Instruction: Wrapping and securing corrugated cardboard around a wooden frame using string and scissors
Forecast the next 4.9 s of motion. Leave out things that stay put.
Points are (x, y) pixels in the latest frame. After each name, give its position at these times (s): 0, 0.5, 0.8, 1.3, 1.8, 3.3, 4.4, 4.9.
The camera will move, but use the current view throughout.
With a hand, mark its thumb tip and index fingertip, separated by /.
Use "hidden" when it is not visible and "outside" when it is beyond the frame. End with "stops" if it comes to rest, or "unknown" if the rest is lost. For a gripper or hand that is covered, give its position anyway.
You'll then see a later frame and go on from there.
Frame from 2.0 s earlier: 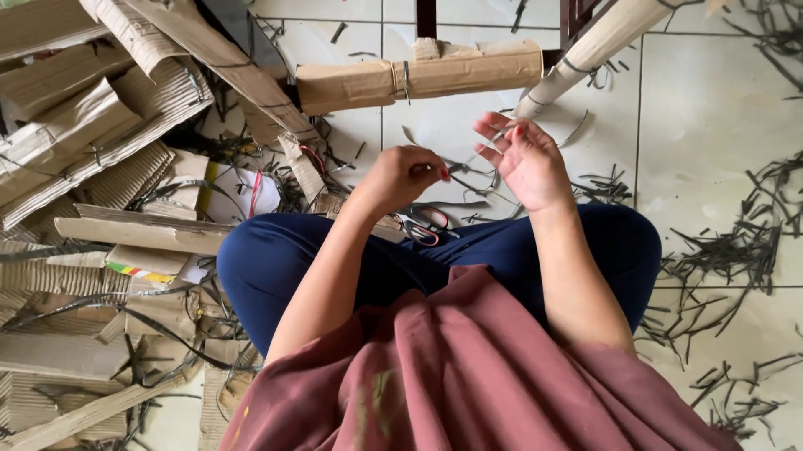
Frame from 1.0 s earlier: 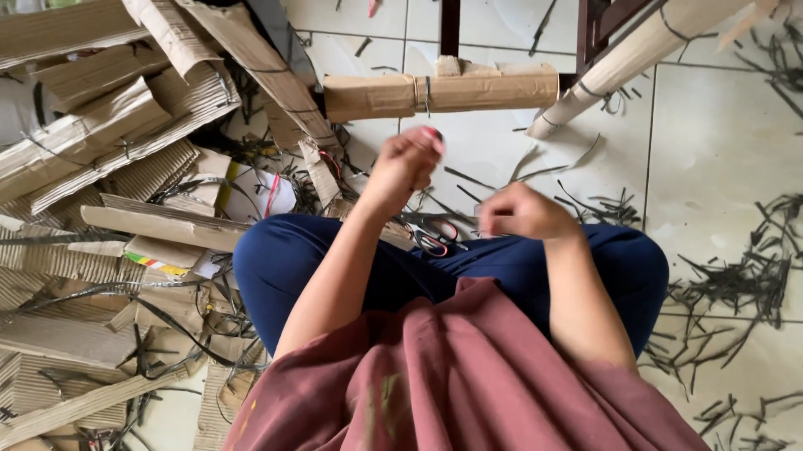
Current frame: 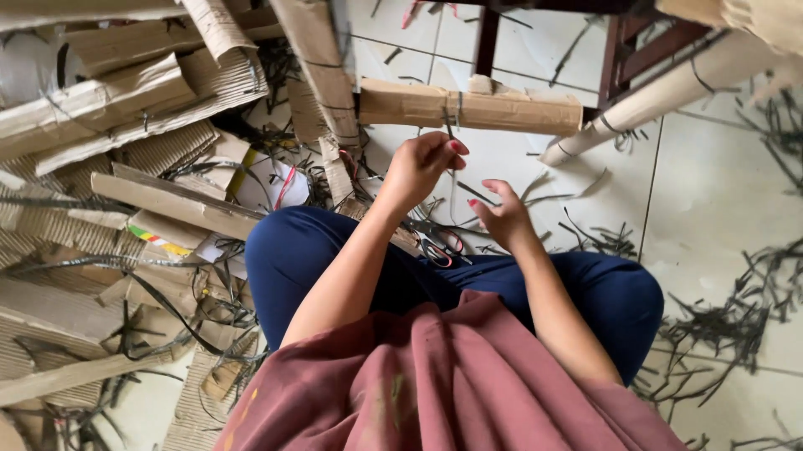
black plastic string piece: (450, 148) (428, 123) (383, 120) (384, 113) (384, 131) (381, 126) (402, 106) (394, 123)
left hand: (455, 144)/(464, 152) (425, 137)/(430, 138) (386, 137)/(405, 145) (399, 137)/(408, 141) (393, 166)/(394, 168) (395, 143)/(397, 144) (394, 142)/(399, 139) (375, 127)/(381, 133)
right hand: (474, 204)/(486, 183) (412, 137)/(408, 148) (371, 80)/(391, 51) (372, 94)/(376, 82) (366, 132)/(368, 105) (368, 133)/(390, 110) (404, 83)/(399, 87) (389, 121)/(389, 122)

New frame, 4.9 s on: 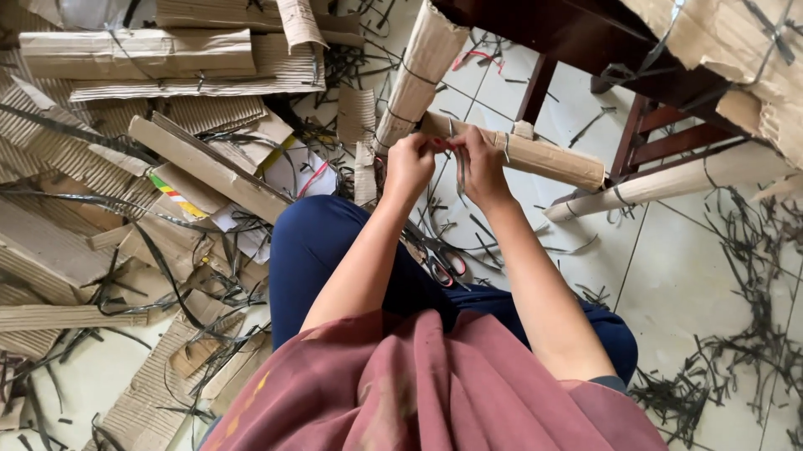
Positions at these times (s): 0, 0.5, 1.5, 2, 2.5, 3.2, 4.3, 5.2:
black plastic string piece: (453, 144) (449, 142) (446, 140) (447, 146) (445, 137) (455, 129) (448, 124) (444, 120)
left hand: (433, 143)/(434, 150) (439, 145)/(442, 140) (445, 155)/(442, 147) (448, 155)/(443, 148) (438, 172)/(440, 173) (440, 155)/(446, 122) (445, 124)/(442, 117) (442, 120)/(442, 109)
right hand: (452, 142)/(451, 142) (443, 154)/(447, 157) (447, 142)/(453, 148) (453, 149)/(451, 147) (450, 112)/(455, 116) (459, 101)/(460, 100) (459, 118)/(460, 123) (444, 125)/(444, 119)

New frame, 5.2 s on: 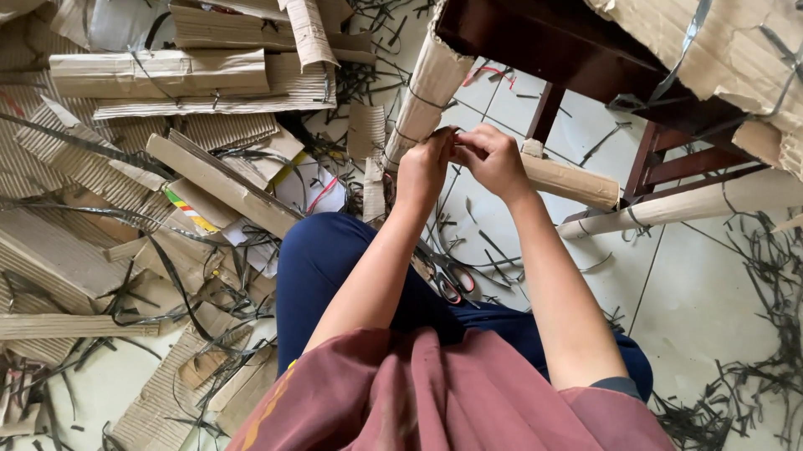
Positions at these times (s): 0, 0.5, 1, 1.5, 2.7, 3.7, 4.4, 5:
black and red scissors: (444, 268) (444, 268) (444, 268) (444, 268) (444, 268) (516, 275) (492, 228) (494, 233)
black plastic string piece: (452, 140) (447, 139) (448, 143) (452, 147) (467, 174) (462, 157) (457, 157) (466, 144)
left hand: (450, 140)/(450, 130) (449, 158)/(446, 138) (451, 155)/(447, 124) (464, 152)/(452, 146) (459, 179)/(470, 178) (441, 177)/(456, 182) (441, 174)/(452, 180) (444, 187)/(456, 196)
right hand: (452, 145)/(452, 140) (452, 138)/(455, 133) (452, 148)/(450, 145) (461, 140)/(453, 142) (471, 194)/(472, 191) (521, 296)/(501, 287) (518, 252)/(492, 257) (520, 247)/(491, 276)

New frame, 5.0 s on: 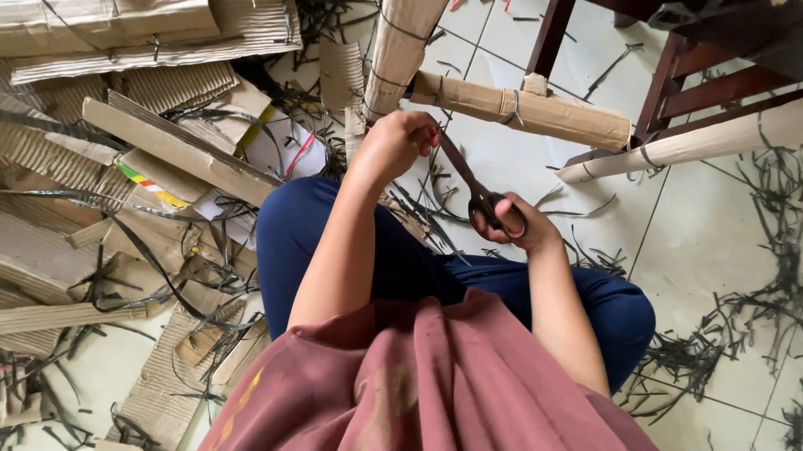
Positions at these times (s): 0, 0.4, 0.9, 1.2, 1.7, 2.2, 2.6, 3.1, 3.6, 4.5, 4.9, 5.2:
black and red scissors: (477, 190) (517, 206) (536, 227) stops
black plastic string piece: hidden hidden hidden (451, 180) (454, 175) (455, 166) (471, 171) (489, 175) (474, 172) (495, 179) (493, 180) (501, 181)
left hand: (423, 134)/(438, 143) (440, 178)/(440, 168) (429, 168)/(422, 163) (444, 179)/(432, 189) (463, 168)/(454, 165) (467, 165)/(458, 164) (483, 185)/(473, 177) (486, 175)/(489, 156) (485, 158)/(481, 153) (492, 172)/(498, 180) (501, 172)/(500, 170) (498, 169)/(502, 163)
right hand: (512, 197)/(482, 229) (496, 228)/(511, 246) (447, 206)/(457, 194) (456, 200)/(456, 197) (446, 209)/(444, 201) (460, 200)/(461, 196) (487, 179)/(481, 181) (476, 189)/(482, 189) (459, 208)/(467, 204) (517, 168)/(508, 164) (509, 169)/(508, 166) (507, 170)/(505, 167)

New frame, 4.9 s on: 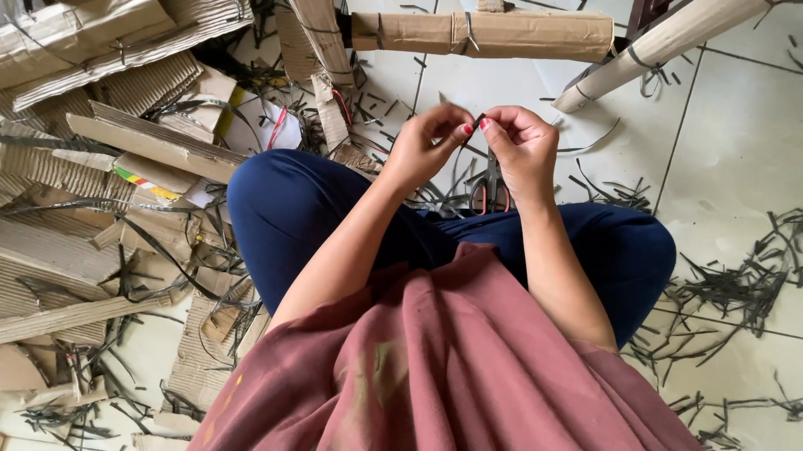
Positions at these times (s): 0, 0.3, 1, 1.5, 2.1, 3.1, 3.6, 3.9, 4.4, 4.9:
black plastic string piece: (468, 138) (474, 137) (476, 133) (477, 137) (476, 144) (478, 148) (476, 149) (477, 150) (481, 146) (476, 157)
left hand: (473, 127)/(473, 125) (466, 125)/(469, 117) (475, 124)/(476, 112) (474, 127)/(480, 113) (477, 130)/(474, 124) (475, 139)/(470, 105) (473, 137)/(471, 95) (474, 140)/(474, 102) (475, 141)/(479, 104) (471, 141)/(472, 103)
right hand: (485, 122)/(484, 119) (481, 124)/(479, 121) (483, 125)/(486, 121) (485, 131)/(486, 127) (483, 132)/(483, 131) (480, 142)/(485, 139) (476, 139)/(482, 128) (484, 139)/(485, 137) stops

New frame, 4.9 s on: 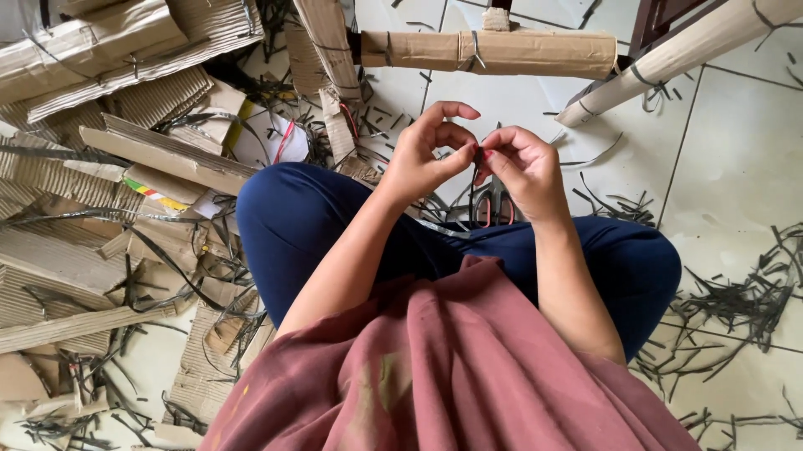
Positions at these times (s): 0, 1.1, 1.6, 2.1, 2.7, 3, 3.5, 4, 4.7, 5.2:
black plastic string piece: (477, 165) (459, 155) (465, 143) (478, 151) (468, 150) (477, 142) (459, 159) (469, 142) (470, 157) (569, 31)
left hand: (472, 151)/(473, 114) (449, 123)/(448, 95) (425, 102)/(430, 95) (445, 141)/(448, 142) (439, 111)/(447, 111) (464, 145)/(443, 132) (429, 156)/(424, 167) (473, 166)/(465, 140) (474, 160)/(477, 156) (510, 140)/(530, 125)
right hand: (486, 151)/(484, 147) (458, 154)/(470, 146) (493, 146)/(497, 152) (513, 133)/(516, 137) (479, 175)/(486, 183) (529, 133)/(519, 157) (474, 177)/(477, 186) (475, 154)/(472, 159) (472, 177)/(471, 182) (565, 30)/(565, 37)

